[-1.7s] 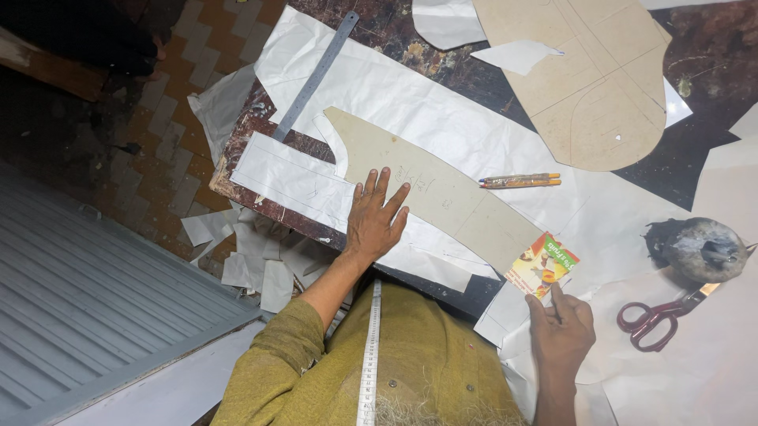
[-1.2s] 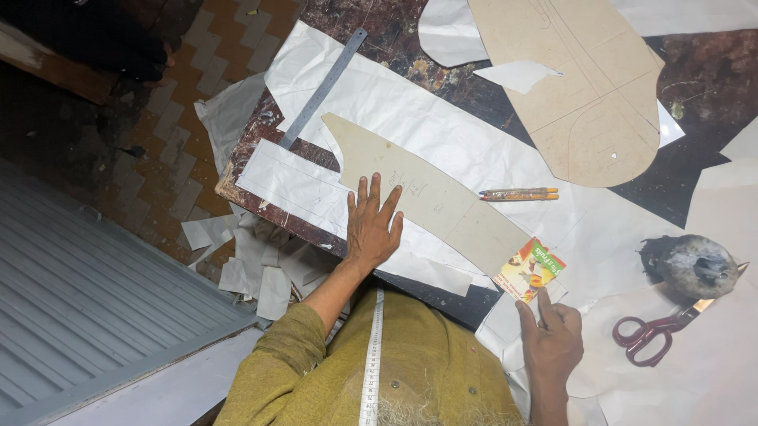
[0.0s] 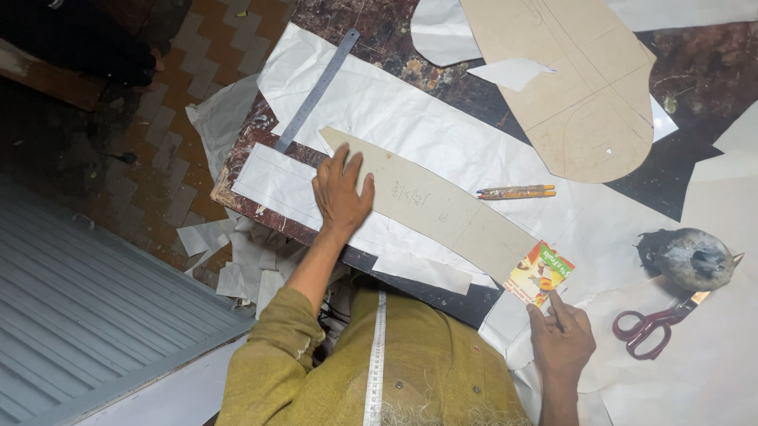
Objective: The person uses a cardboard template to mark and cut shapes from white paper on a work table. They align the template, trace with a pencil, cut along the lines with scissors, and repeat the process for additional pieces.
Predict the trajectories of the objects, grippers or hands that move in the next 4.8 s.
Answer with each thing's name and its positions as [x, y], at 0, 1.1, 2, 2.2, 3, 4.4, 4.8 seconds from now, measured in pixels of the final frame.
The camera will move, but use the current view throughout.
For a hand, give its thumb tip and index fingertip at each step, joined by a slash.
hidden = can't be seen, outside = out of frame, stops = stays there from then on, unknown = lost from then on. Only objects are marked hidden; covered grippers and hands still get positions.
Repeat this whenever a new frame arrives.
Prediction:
curved cardboard template with colorful printed end: [436, 211] [470, 206] [485, 201] [485, 204] [491, 224] [507, 248] [499, 246]
left hand: [373, 176]/[360, 150] [382, 160]/[375, 130] [397, 153]/[385, 135] [396, 155]/[386, 136] [402, 180]/[398, 160] [611, 330]/[625, 318] [617, 338]/[626, 327]
right hand: [531, 310]/[553, 291] [579, 318]/[602, 299] [594, 316]/[615, 296] [592, 318]/[614, 300] [602, 338]/[626, 320] [624, 358]/[644, 340] [658, 292]/[658, 279]

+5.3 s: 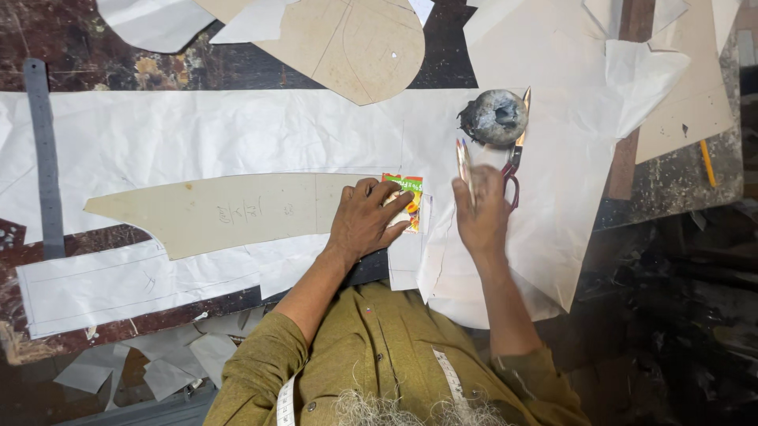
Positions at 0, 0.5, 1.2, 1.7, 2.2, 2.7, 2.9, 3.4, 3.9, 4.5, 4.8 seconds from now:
curved cardboard template with colorful printed end: [261, 209] [228, 216] [203, 225] [205, 201] [189, 197] [219, 210] [231, 215] [239, 216] [242, 217] [245, 218] [249, 217]
bundle of yellow pencils: [465, 173] [451, 232] [419, 221] [421, 212] [417, 212] [419, 228] [423, 233] [428, 233] [417, 241] stops
left hand: [406, 225]/[410, 194] [381, 238]/[384, 202] [339, 236]/[356, 206] [121, 222]/[78, 190] [107, 215]/[71, 187] [135, 233]/[104, 204] [143, 235]/[112, 204] [150, 236]/[120, 205] [152, 236]/[125, 207] [156, 232]/[125, 204] [223, 232]/[226, 210]
right hand: [457, 178]/[474, 168] [402, 266]/[427, 243] [354, 234]/[374, 224] [356, 213]/[377, 206] [350, 210]/[372, 202] [358, 217]/[386, 208] [370, 224]/[397, 216] [383, 224]/[404, 218] [386, 231]/[396, 223] [383, 223]/[394, 217] [389, 233]/[401, 227]

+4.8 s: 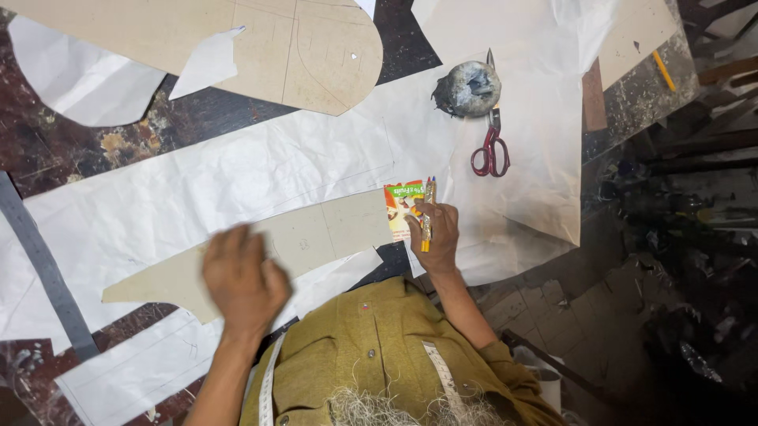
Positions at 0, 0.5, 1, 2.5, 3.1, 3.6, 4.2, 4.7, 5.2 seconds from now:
curved cardboard template with colorful printed end: [282, 243] [288, 265] [298, 264] [287, 268] stops
bundle of yellow pencils: [428, 214] [477, 237] [454, 235] [449, 259] [473, 211] [466, 223] [451, 229] [439, 220] [442, 190]
left hand: [266, 263]/[261, 243] [404, 243]/[424, 218] [413, 245]/[433, 222] [416, 250]/[426, 221] [417, 254]/[425, 224] [419, 251]/[429, 222] [419, 250]/[429, 221] [420, 250]/[426, 222] [409, 250]/[418, 221]
right hand: [410, 216]/[421, 206] [489, 242]/[479, 219] [458, 230]/[458, 216] [451, 251]/[456, 241] [477, 221]/[478, 200] [463, 224]/[468, 211] [453, 231]/[462, 216] [442, 227]/[449, 208] [482, 213]/[485, 190]

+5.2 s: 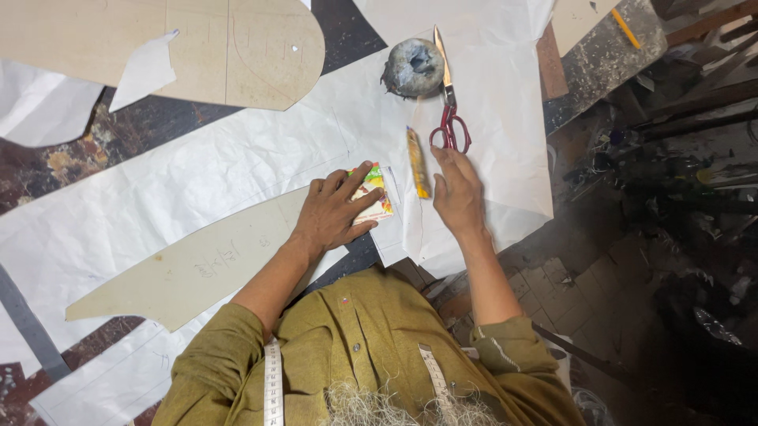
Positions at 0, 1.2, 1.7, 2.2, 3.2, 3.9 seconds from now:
curved cardboard template with colorful printed end: [233, 248] [233, 248] [233, 248] [233, 248] [187, 241] [164, 69]
red-handled scissors: [450, 105] [412, 270] [396, 248] [390, 232] [433, 150] [433, 150]
left hand: [373, 224]/[379, 194] [354, 210]/[371, 165] [347, 208]/[356, 156] [342, 205]/[347, 153] [137, 331]/[121, 318] [135, 332]/[124, 326]
right hand: [441, 178]/[439, 153] [423, 296]/[424, 301] [386, 261]/[396, 276] [376, 244]/[389, 260] [331, 204]/[307, 152] [359, 112]/[358, 76]

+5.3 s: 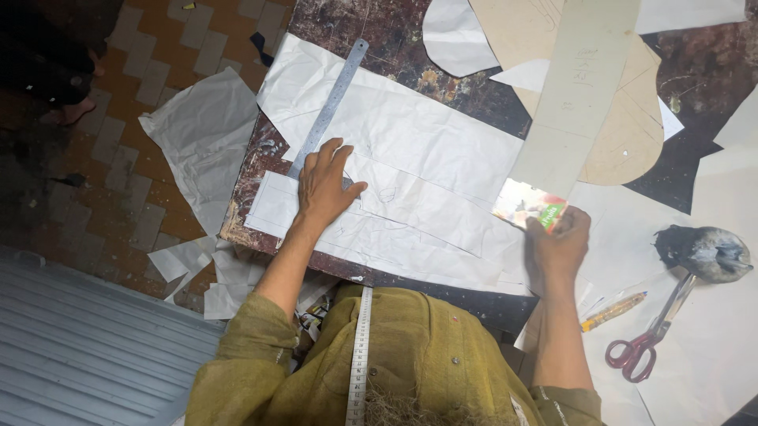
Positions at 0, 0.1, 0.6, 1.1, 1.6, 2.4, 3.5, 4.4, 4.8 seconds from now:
curved cardboard template with colorful printed end: [578, 85] [588, 87] [607, 105] stops
curved white paper cutout: [420, 204] [421, 204] [457, 198] [644, 174] [411, 236] [387, 231] [394, 226] stops
left hand: [361, 189]/[348, 150] [364, 190]/[351, 145] [413, 185]/[419, 172] [474, 258]/[476, 240] [283, 188]/[274, 188] [279, 187]/[263, 195] [264, 182]/[237, 189] [263, 185]/[254, 186] [250, 178]/[244, 182]
right hand: [531, 220]/[566, 209] [568, 217]/[594, 209] [483, 225]/[528, 168] outside [511, 263]/[531, 259] [504, 262]/[531, 258] [493, 249]/[526, 247] stops

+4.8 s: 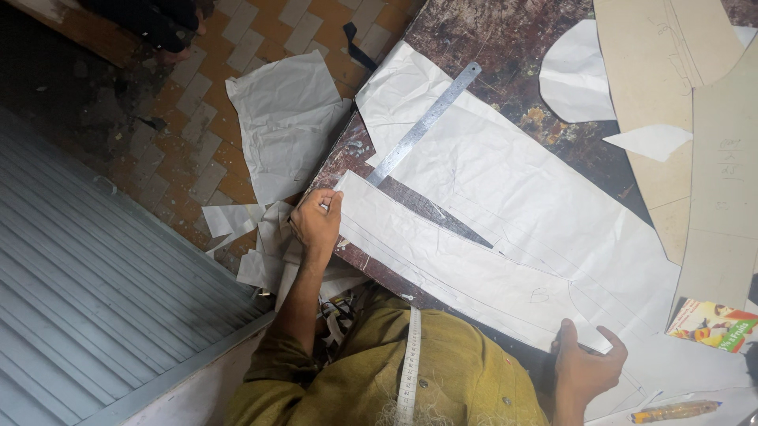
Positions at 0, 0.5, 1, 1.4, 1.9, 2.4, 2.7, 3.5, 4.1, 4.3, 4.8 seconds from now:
curved white paper cutout: [465, 270] [460, 270] [467, 278] [473, 278] [467, 272] [455, 276] [455, 278] [484, 301] [498, 299] stops
left hand: [340, 193]/[333, 195] [346, 201]/[344, 204] [354, 211]/[352, 210] [358, 197]/[358, 197] [368, 213]/[352, 192] [389, 249]/[374, 205] [393, 251]/[376, 206] [423, 274]/[403, 228] [426, 272]/[406, 225] [425, 272]/[404, 226] [434, 257]/[412, 215]
right hand: [566, 323]/[600, 332] [579, 333]/[610, 340] [585, 338]/[617, 347] [582, 333]/[612, 341] [568, 308]/[604, 318] [556, 328]/[596, 340] [560, 328]/[599, 339] [568, 380]/[579, 374] [632, 376]/[645, 371] [631, 373]/[644, 368] [622, 366]/[637, 363]

